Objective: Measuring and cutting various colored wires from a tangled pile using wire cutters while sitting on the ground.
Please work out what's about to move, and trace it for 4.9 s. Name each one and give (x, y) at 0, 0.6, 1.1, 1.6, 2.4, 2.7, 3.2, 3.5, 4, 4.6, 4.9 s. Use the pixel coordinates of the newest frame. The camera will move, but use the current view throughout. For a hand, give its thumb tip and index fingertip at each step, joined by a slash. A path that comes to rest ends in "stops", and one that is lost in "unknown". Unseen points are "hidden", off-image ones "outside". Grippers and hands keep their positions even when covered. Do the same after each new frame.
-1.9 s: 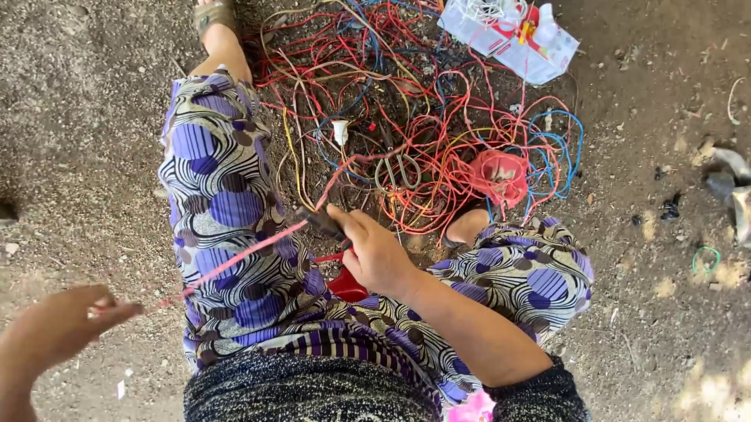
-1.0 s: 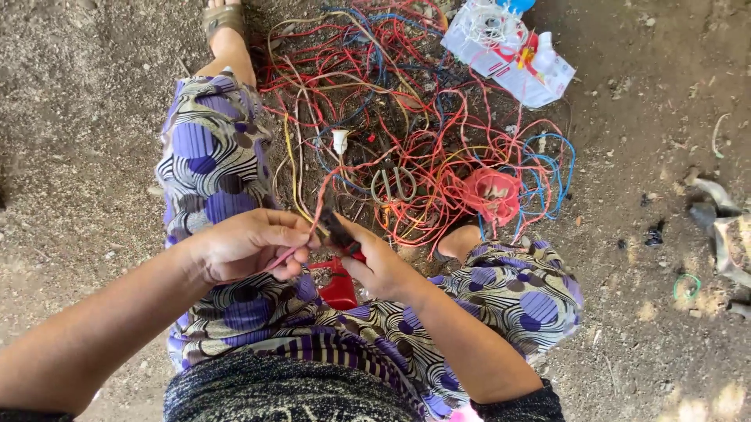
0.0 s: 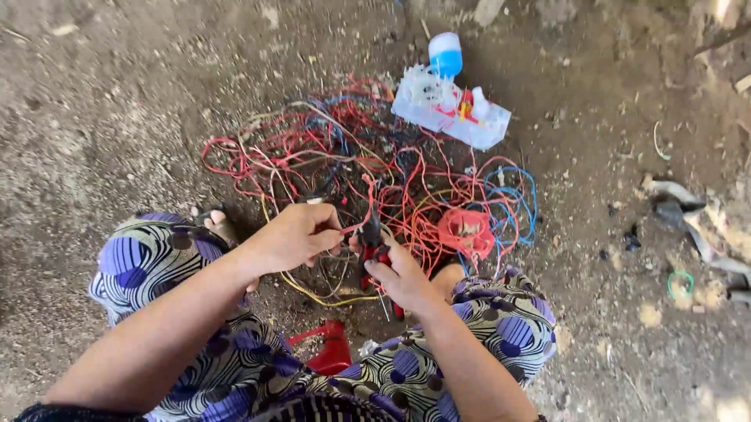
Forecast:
red and black wire cutters: (372, 246) (377, 253) (383, 253) (361, 257) (366, 249) (369, 257) (348, 262) (360, 267) (373, 259) (365, 266) (358, 263)
long pinkish-red wire: (345, 231) (345, 225) (346, 241) (332, 239) (322, 244) (327, 268) (314, 257) (330, 249) (335, 270) (333, 240) (334, 243)
left hand: (336, 236)/(337, 242) (331, 234)/(328, 229) (339, 250)/(336, 251) (328, 240)/(337, 243) (324, 233)/(341, 248) (330, 261)/(336, 266) (325, 248)/(326, 255) (325, 255)/(329, 261) (337, 268)/(345, 277) (327, 247)/(321, 251) (329, 250)/(334, 255)
right hand: (366, 261)/(356, 235) (373, 272)/(370, 228) (379, 270)/(373, 226) (365, 278)/(360, 230) (361, 264)/(354, 233) (375, 262)/(373, 219) (351, 284)/(343, 237) (352, 289)/(336, 265) (368, 278)/(353, 261) (358, 284)/(346, 262) (352, 290)/(336, 272)

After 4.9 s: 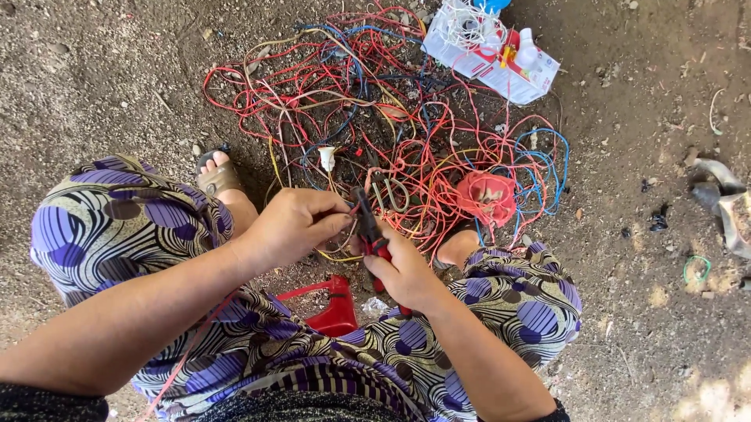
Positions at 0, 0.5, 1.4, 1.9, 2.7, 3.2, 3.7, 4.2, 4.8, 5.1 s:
long pinkish-red wire: (349, 212) (327, 226) (324, 224) (341, 208) (336, 234) (342, 209) (329, 228) (345, 207) (340, 209) (323, 231)
left hand: (343, 218)/(348, 225) (335, 204)/(344, 226) (341, 201)/(345, 217) (331, 220)/(331, 221) (346, 212)/(359, 225) (327, 206)/(314, 226) (334, 199)/(353, 221) (340, 218)/(341, 224) (337, 211)/(333, 225) (336, 210)/(343, 225)
right hand: (364, 261)/(349, 242) (372, 253)/(356, 225) (372, 248)/(370, 200) (364, 258)/(352, 238) (375, 246)/(359, 221) (364, 254)/(352, 231) (371, 245)/(357, 225) (360, 260)/(352, 237) (361, 266)/(346, 237) (378, 251)/(369, 197)

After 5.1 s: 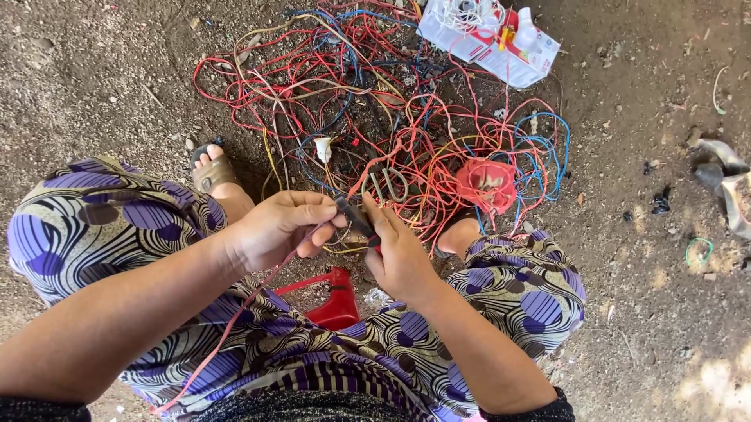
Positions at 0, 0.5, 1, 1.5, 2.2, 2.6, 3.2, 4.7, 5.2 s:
red and black wire cutters: (363, 225) (368, 236) (359, 235) (361, 237) (366, 230) (357, 227) (364, 228) (460, 184) (455, 204)
long pinkish-red wire: (317, 227) (329, 229) (333, 207) (336, 206) (320, 235) (308, 234) (323, 205) (298, 221) (244, 204)
left hand: (330, 206)/(338, 220) (339, 227)/(334, 227) (336, 222)/(331, 217) (325, 219)/(323, 223) (335, 218)/(339, 220) (332, 211)/(339, 219) (316, 207)/(311, 217) (95, 348)/(141, 339) unknown
right hand: (375, 246)/(364, 191) (363, 257)/(347, 226) (357, 258)/(341, 227) (353, 258)/(339, 234) (360, 255)/(347, 232) (356, 254)/(343, 215) (366, 249)/(360, 204) (446, 203)/(447, 167) (442, 214)/(438, 189)

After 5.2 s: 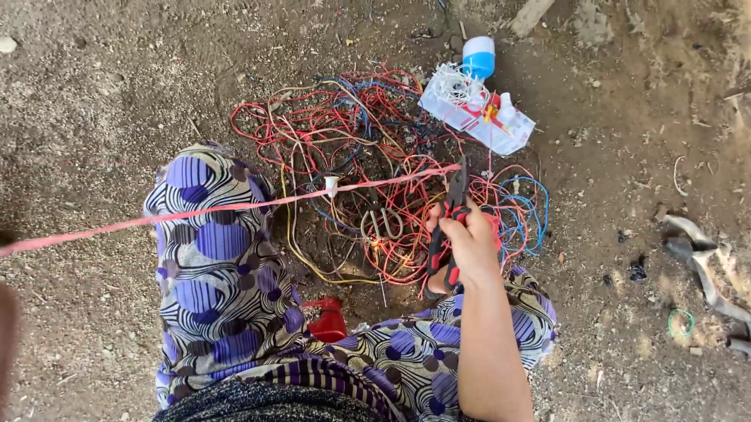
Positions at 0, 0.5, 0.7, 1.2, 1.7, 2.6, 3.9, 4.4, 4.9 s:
red and black wire cutters: (454, 215) (428, 223) (416, 225) (405, 230) (383, 243) (389, 222) (392, 217) (382, 232) (385, 221)
long pinkish-red wire: (282, 200) (301, 237) (313, 239) (353, 229) (310, 242) (335, 224) (337, 213) (358, 201) (341, 213)
right hand: (444, 222)/(441, 202) (421, 236)/(413, 212) (410, 239)/(399, 221) (400, 237)/(399, 200) (373, 255)/(364, 238) (386, 235)/(378, 207) (388, 232)/(381, 213) (380, 244)/(370, 228) (383, 236)/(376, 216)

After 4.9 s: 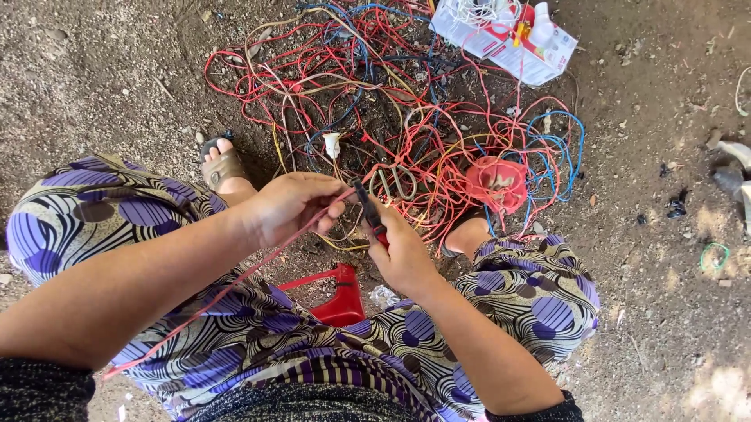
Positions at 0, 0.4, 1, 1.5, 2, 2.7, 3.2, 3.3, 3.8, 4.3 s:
red and black wire cutters: (374, 222) (375, 230) (382, 218) (368, 239) (367, 235) (374, 218) (372, 230) (372, 222) (367, 221) (371, 230)
long pinkish-red wire: (319, 216) (344, 197) (323, 216) (346, 194) (343, 194) (316, 227) (346, 197) (328, 209) (323, 217) (324, 222)
left hand: (334, 183)/(348, 194) (336, 203)/(338, 207) (341, 196)/(355, 210) (339, 197)/(321, 203) (328, 196)/(320, 206) (341, 203)/(344, 216) (339, 198)/(331, 208) (340, 198)/(343, 208) (339, 196)/(344, 210) (339, 209)/(340, 217)
right hand: (372, 240)/(362, 215) (366, 247)/(353, 233) (379, 238)/(370, 217) (365, 252)/(351, 224) (361, 248)/(349, 232) (368, 239)/(357, 227) (364, 243)/(356, 223) (368, 244)/(363, 209) (369, 239)/(364, 195) (360, 248)/(347, 222)

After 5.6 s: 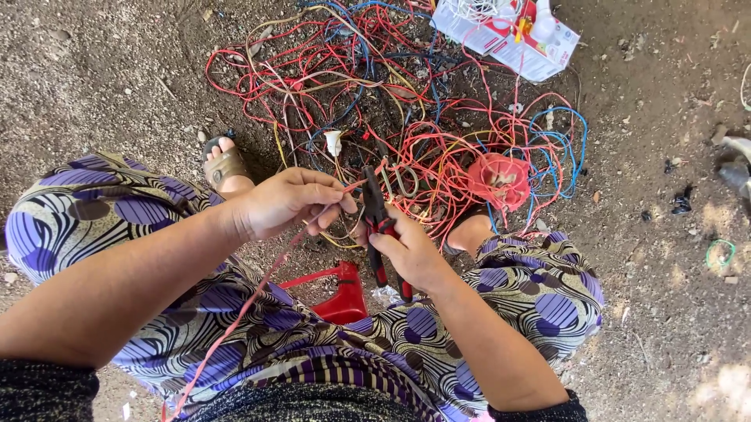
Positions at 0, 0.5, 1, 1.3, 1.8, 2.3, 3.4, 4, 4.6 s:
red and black wire cutters: (380, 226) (371, 227) (377, 225) (378, 221) (368, 224) (377, 230) (376, 230) (379, 227) (368, 240)
long pinkish-red wire: (323, 210) (287, 243) (326, 215) (327, 228) (327, 229) (327, 217) (316, 229) (321, 220) (217, 296)
left hand: (338, 195)/(349, 209) (342, 206)/(342, 212) (342, 188)/(354, 206) (347, 209)/(349, 215) (346, 199)/(346, 218) (340, 193)/(348, 210) (343, 202)/(347, 212) (341, 192)/(351, 212) (333, 197)/(323, 206)
right hand: (370, 239)/(360, 215) (369, 252)/(363, 229) (367, 242)/(355, 224) (371, 246)/(359, 225) (371, 250)/(360, 221) (366, 246)/(356, 227) (369, 249)/(358, 222) (371, 243)/(361, 228) (368, 250)/(354, 229)

